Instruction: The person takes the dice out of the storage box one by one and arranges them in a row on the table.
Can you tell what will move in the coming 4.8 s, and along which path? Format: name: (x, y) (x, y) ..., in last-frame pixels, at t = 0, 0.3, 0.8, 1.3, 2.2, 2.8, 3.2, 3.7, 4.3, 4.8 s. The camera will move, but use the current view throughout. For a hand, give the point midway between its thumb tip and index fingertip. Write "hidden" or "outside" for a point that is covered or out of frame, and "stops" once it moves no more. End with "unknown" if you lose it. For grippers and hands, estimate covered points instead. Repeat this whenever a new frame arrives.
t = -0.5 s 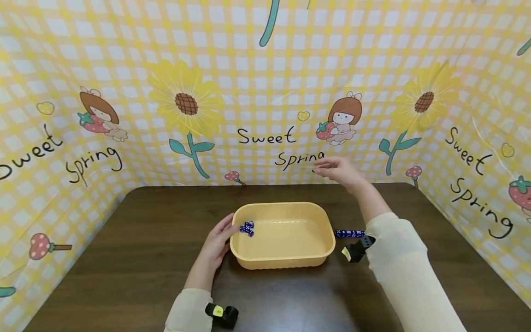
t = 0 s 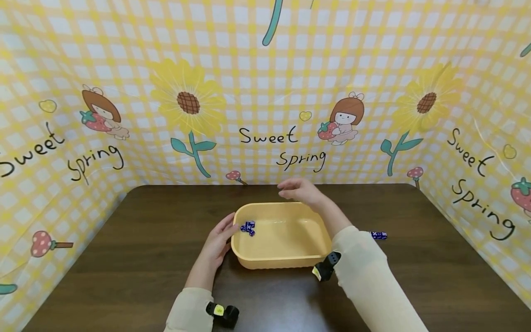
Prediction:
blue die with white pips: (252, 232) (252, 232) (252, 232) (252, 232) (252, 232) (252, 232) (253, 230) (257, 222) (274, 206) (301, 194)
right hand: (270, 190) (259, 203) (248, 220) (245, 230) (244, 233) (244, 232) (245, 230) (247, 222) (264, 206) (291, 195)

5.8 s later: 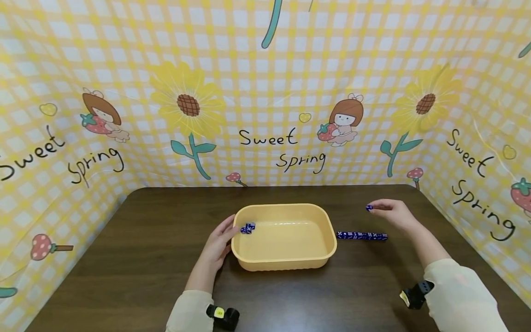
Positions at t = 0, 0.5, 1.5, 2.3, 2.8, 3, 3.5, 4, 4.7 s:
blue die with white pips: (369, 208) (388, 227) (390, 235) stops
right hand: (358, 207) (376, 226) (379, 236) (377, 235) (380, 220) (382, 210) (376, 185) (359, 174) (314, 178)

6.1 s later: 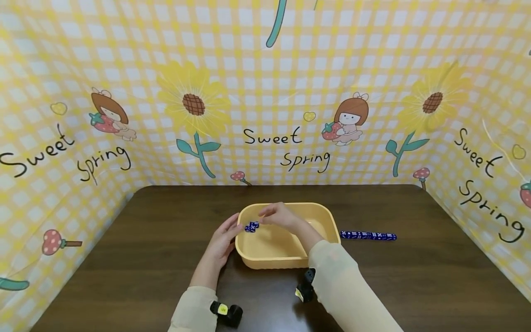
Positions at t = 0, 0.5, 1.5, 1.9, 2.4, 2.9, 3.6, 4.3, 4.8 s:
blue die with white pips: (252, 230) (252, 230) (253, 230) (252, 231) (252, 229) (254, 225) (263, 201) (302, 173) (346, 174)
right hand: (251, 217) (247, 226) (246, 230) (245, 232) (245, 230) (247, 225) (254, 201) (293, 173) (337, 174)

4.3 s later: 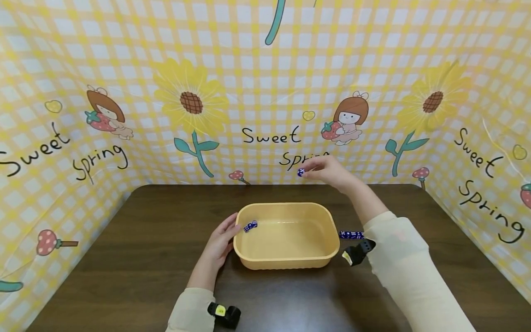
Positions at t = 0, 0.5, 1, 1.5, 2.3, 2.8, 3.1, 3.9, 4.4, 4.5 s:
blue die with white pips: (301, 172) (346, 174) (377, 184) (398, 214) (403, 233) (399, 235) stops
right hand: (292, 173) (336, 174) (367, 186) (388, 212) (391, 232) (389, 234) (387, 235) (387, 232) (397, 212) (397, 206)

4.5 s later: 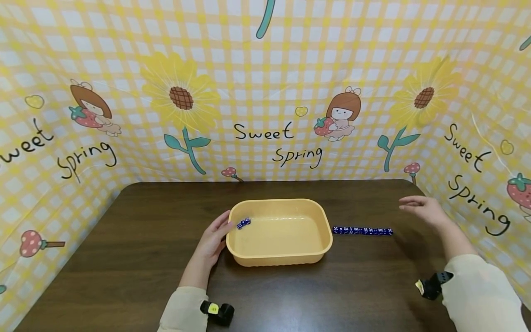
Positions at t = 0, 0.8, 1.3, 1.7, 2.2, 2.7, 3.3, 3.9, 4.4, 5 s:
right hand: (388, 201) (353, 165) (312, 165) (288, 172) (259, 192) (246, 211) (241, 218) (238, 221) stops

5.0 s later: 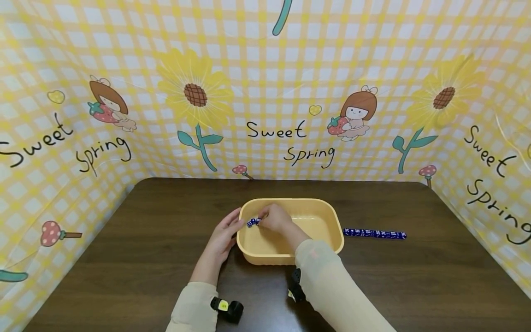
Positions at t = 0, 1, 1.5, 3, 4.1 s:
blue die with white pips: (257, 219) (258, 203) (275, 189) (367, 186) (415, 230)
right hand: (251, 220) (249, 203) (266, 188) (357, 185) (402, 229)

